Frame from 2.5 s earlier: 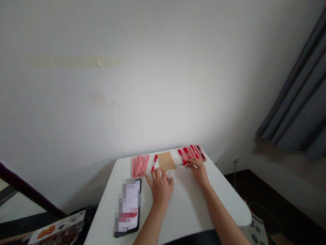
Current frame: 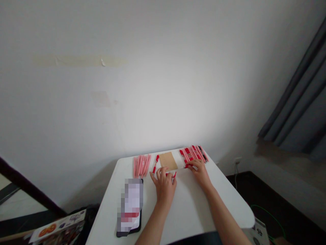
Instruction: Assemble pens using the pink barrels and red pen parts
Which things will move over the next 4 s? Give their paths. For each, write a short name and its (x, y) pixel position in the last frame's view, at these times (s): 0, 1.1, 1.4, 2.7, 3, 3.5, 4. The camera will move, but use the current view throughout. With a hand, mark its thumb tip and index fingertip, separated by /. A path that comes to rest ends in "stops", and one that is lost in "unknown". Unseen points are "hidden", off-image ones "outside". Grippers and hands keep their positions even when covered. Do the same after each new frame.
clear pen barrel with red end: (186, 167) (186, 170) (185, 171) (186, 170) (185, 171) (182, 176) (181, 174)
left hand: (173, 178)/(173, 177) (176, 179)/(176, 176) (177, 179)/(177, 178) (176, 178)/(176, 177) (175, 177)/(175, 175) (161, 175)/(162, 169) (162, 177)/(162, 172)
right hand: (188, 165)/(186, 165) (187, 168)/(184, 168) (187, 170)/(184, 170) (189, 168)/(185, 169) (187, 171)/(183, 172) (184, 173)/(180, 176) (182, 170)/(177, 170)

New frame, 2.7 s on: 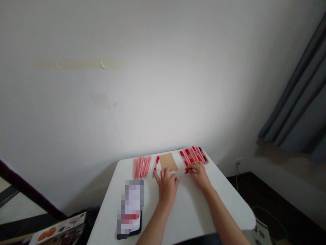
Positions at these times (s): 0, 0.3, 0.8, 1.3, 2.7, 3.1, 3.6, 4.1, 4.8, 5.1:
clear pen barrel with red end: (187, 171) (186, 172) (182, 177) stops
left hand: (177, 180)/(177, 178) (175, 178)/(175, 176) (162, 177)/(163, 171) (163, 179)/(163, 173) (162, 187)/(160, 181) (162, 186)/(160, 181) (161, 187)/(161, 181) (165, 185)/(166, 178) (173, 177)/(174, 177) (172, 177)/(174, 175)
right hand: (190, 170)/(186, 170) (188, 172)/(184, 173) (184, 175)/(180, 177) (182, 171)/(178, 172) (183, 179)/(180, 176) (179, 180)/(176, 178) (179, 177)/(176, 176) (184, 170)/(181, 170) stops

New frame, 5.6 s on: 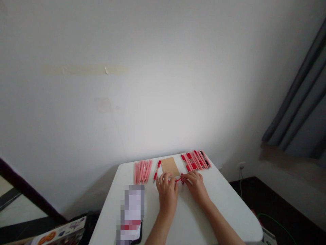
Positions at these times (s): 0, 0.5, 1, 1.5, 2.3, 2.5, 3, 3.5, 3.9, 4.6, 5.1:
clear pen barrel with red end: (182, 181) (182, 181) (182, 181) (182, 181) (184, 180) (184, 177) (185, 175) (181, 177) stops
right hand: (184, 179)/(180, 177) (184, 180)/(180, 178) (184, 178)/(182, 180) (183, 178)/(181, 177) (185, 179)/(182, 179) (186, 177)/(183, 177) (187, 175)/(184, 175) (184, 177)/(181, 177) (183, 176)/(180, 176) (186, 175)/(185, 172) (186, 177)/(183, 175)

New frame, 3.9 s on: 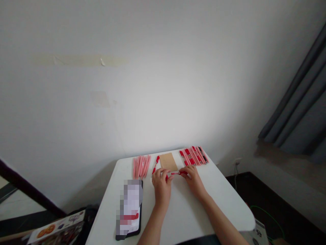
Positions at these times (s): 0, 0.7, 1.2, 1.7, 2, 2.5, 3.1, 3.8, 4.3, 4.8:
left hand: (171, 176)/(170, 172) (170, 179)/(168, 175) (171, 179)/(169, 176) (172, 180)/(171, 181) (171, 178)/(171, 178) (170, 178)/(172, 176) (168, 176)/(171, 175) (168, 176)/(170, 175) stops

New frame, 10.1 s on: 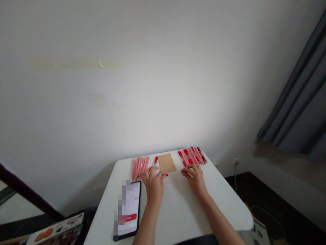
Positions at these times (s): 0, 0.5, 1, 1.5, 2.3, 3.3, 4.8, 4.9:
red pen grip piece: (166, 176) (169, 177) (170, 177) (170, 175) (172, 170) (175, 166) (174, 171) (175, 171)
right hand: (183, 171)/(181, 171) (181, 174)/(179, 173) (180, 174)/(178, 173) (181, 173)/(179, 173) (184, 170)/(183, 169) (188, 168)/(186, 166) stops

